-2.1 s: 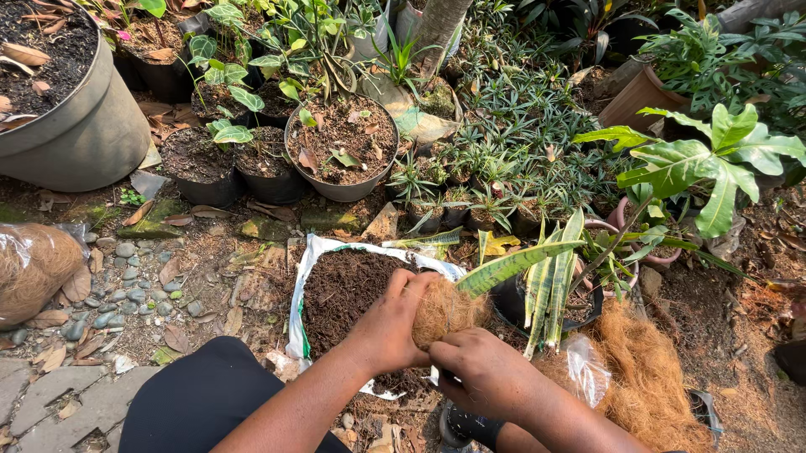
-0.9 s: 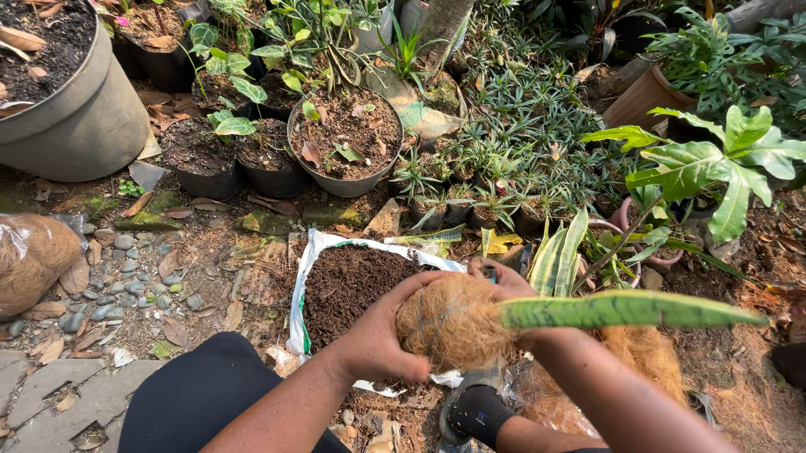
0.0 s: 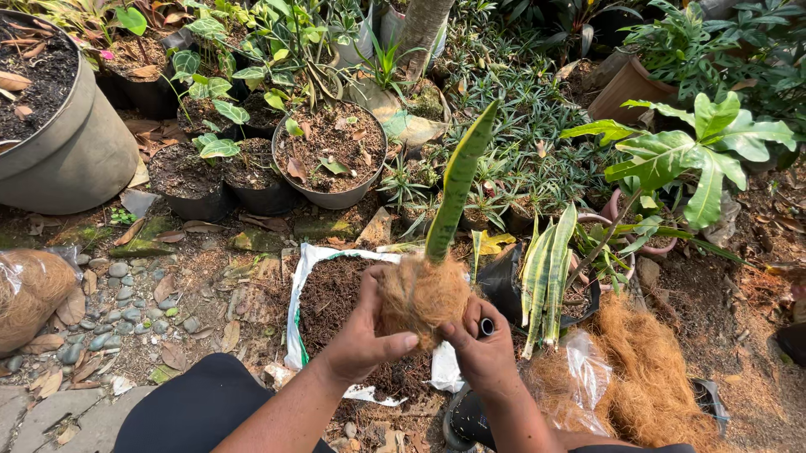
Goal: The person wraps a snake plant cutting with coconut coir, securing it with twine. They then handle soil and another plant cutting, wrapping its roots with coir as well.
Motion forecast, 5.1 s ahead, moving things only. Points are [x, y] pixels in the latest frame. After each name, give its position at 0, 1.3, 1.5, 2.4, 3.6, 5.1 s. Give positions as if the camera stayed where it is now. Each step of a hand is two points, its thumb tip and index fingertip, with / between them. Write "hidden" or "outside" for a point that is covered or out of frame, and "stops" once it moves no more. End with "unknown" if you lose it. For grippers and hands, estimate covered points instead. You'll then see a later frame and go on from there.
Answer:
snake plant cutting with coir-wrapped root ball: [426, 293] [397, 285] [407, 295] [399, 282] [410, 299] [378, 272]
small spool of teal twine: [486, 327] hidden hidden hidden [448, 259] [431, 354]
left hand: [413, 340]/[400, 269] [419, 303]/[408, 274] [427, 331]/[416, 283] [407, 320]/[421, 287] [424, 339]/[405, 282] [382, 266]/[371, 250]
right hand: [449, 327]/[474, 332] [366, 371]/[379, 369] [363, 379]/[368, 371] [411, 343]/[414, 363] [433, 276]/[442, 256] [402, 341]/[409, 353]

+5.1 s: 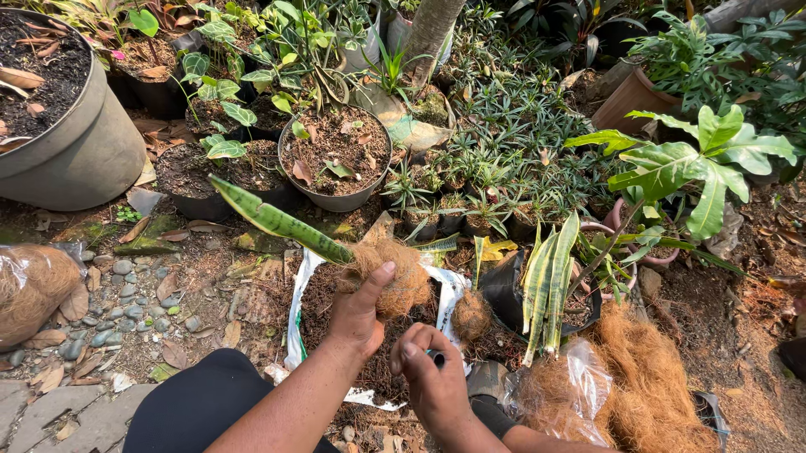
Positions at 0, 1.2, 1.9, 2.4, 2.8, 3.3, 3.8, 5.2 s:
snake plant cutting with coir-wrapped root ball: [385, 276] [424, 339] [440, 352] [443, 353] [423, 331] [424, 319] [409, 298] [415, 304]
small spool of teal twine: [436, 359] hidden [442, 272] [448, 294] [457, 317] [467, 332] [425, 362] hidden
left hand: [389, 270]/[378, 253] [419, 360]/[442, 319] [433, 393]/[428, 305] [444, 394]/[433, 293] [432, 372]/[438, 293] [434, 361]/[429, 289] [430, 313]/[411, 280] [429, 323]/[421, 284]
right hand: [407, 345]/[415, 357] [422, 306]/[409, 309] [435, 283]/[435, 264] [447, 306]/[443, 288] [459, 335]/[450, 315] [469, 352]/[459, 331] [417, 368]/[429, 350] [437, 351]/[439, 354]

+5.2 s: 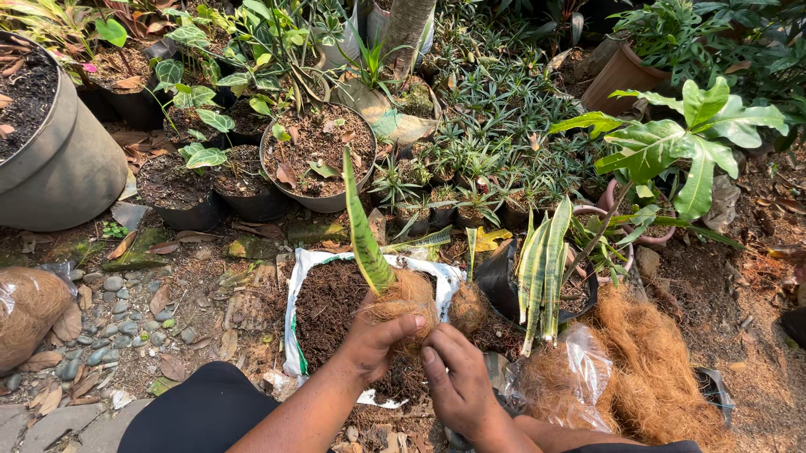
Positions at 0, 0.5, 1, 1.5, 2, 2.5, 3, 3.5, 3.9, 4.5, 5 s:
snake plant cutting with coir-wrapped root ball: [402, 302] [418, 311] [411, 306] [401, 297] [435, 308] [408, 300] [403, 297] [415, 307] [413, 306] [414, 359] [422, 353]
small spool of teal twine: hidden hidden hidden [430, 363] [498, 330] [462, 321] [458, 328] [450, 355] [450, 366] [460, 372] [458, 281]
left hand: [417, 321]/[408, 281] [415, 343]/[406, 278] [419, 330]/[406, 277] [412, 305]/[401, 273] [434, 347]/[403, 288] [429, 334]/[399, 273] [421, 326]/[397, 274] [416, 342]/[407, 273] [411, 346]/[399, 274] [391, 392]/[424, 333] [416, 399]/[440, 329]
right hand: [423, 350]/[427, 352] [464, 336]/[453, 357] [466, 329]/[451, 345] [397, 356]/[421, 358] [474, 325]/[483, 330] [449, 317]/[441, 319] [431, 320]/[434, 335] [435, 352]/[445, 347] [438, 368]/[449, 357] [459, 392]/[460, 374] [442, 287]/[443, 295]

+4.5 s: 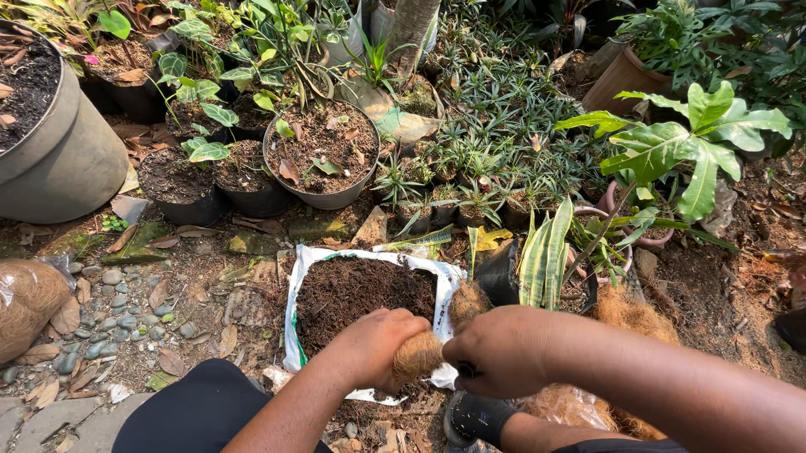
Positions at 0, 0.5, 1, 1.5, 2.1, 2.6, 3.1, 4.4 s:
snake plant cutting with coir-wrapped root ball: [417, 356] [427, 349] [416, 304] [401, 290] [397, 293] [399, 288] [413, 314] [445, 306]
small spool of teal twine: [465, 369] [463, 279] [465, 291] [466, 302] [463, 313] [428, 339] [474, 324] [508, 341]
left hand: [394, 388]/[428, 330] [420, 395]/[444, 325] [418, 342]/[415, 274] [411, 319]/[394, 260] [416, 321]/[395, 267] [409, 309]/[389, 262] [427, 363]/[420, 272] [429, 345]/[413, 272]
right hand: [464, 389]/[464, 371] [447, 285]/[448, 292] [469, 286]/[461, 289] [444, 303]/[450, 311] [437, 317]/[446, 318] [395, 344]/[423, 325] [439, 346]/[458, 320] [465, 322]/[495, 345]

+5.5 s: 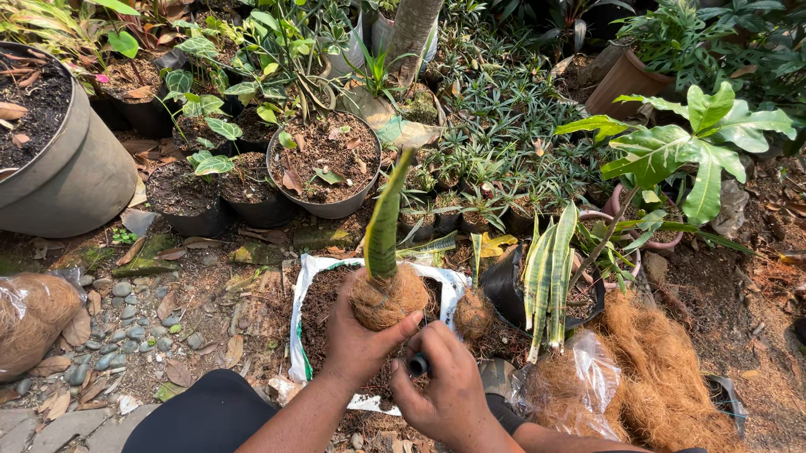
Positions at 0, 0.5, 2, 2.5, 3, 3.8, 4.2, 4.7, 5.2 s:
snake plant cutting with coir-wrapped root ball: [389, 294] [411, 311] [385, 307] [430, 309] [399, 298] [406, 308] [418, 353] [397, 302] [390, 290]
small spool of teal twine: [417, 365] [472, 350] [401, 381] [416, 356] [429, 335] [453, 360] [488, 325] [556, 283] [468, 322]
left hand: [417, 319]/[383, 275] [419, 355]/[404, 274] [370, 312]/[410, 293] [416, 337]/[388, 272] [416, 330]/[396, 273] [411, 343]/[391, 282] [406, 392]/[424, 334] [399, 320]/[401, 281] [389, 307]/[390, 268]
right hand: [397, 365]/[415, 356] [446, 353]/[460, 352] [372, 368]/[394, 365] [461, 334]/[428, 325] [441, 311]/[412, 321] [437, 372]/[449, 354] [473, 341]/[473, 319] [514, 260]/[527, 284] [432, 314]/[431, 303]

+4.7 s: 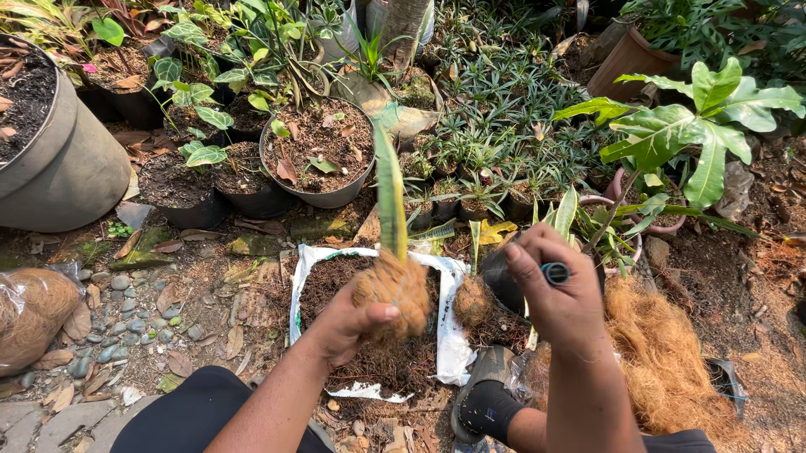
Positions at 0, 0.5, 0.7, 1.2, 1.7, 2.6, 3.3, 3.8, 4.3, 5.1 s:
snake plant cutting with coir-wrapped root ball: [392, 293] [384, 281] [380, 281] [369, 270] [398, 298] [405, 362] [411, 379] [422, 390] [413, 323] [402, 300]
small spool of teal twine: [553, 273] [465, 313] [471, 309] [484, 320] [492, 321] [415, 338] [468, 304] [467, 313] [460, 318] [450, 325]
left hand: [393, 312]/[396, 272] [382, 299]/[385, 259] [385, 303]/[388, 260] [375, 286]/[362, 250] [388, 316]/[390, 279] [387, 403]/[408, 330] [382, 407]/[423, 339] [397, 424]/[432, 352] [416, 354]/[410, 289] [375, 273]/[409, 278]
right hand: [510, 250]/[522, 275] [428, 305]/[427, 294] [438, 300]/[434, 297] [456, 308]/[453, 308] [455, 314]/[455, 309] [421, 344]/[410, 324] [445, 312]/[440, 316] [435, 314]/[432, 312] [447, 293]/[435, 290] [431, 303]/[433, 298]

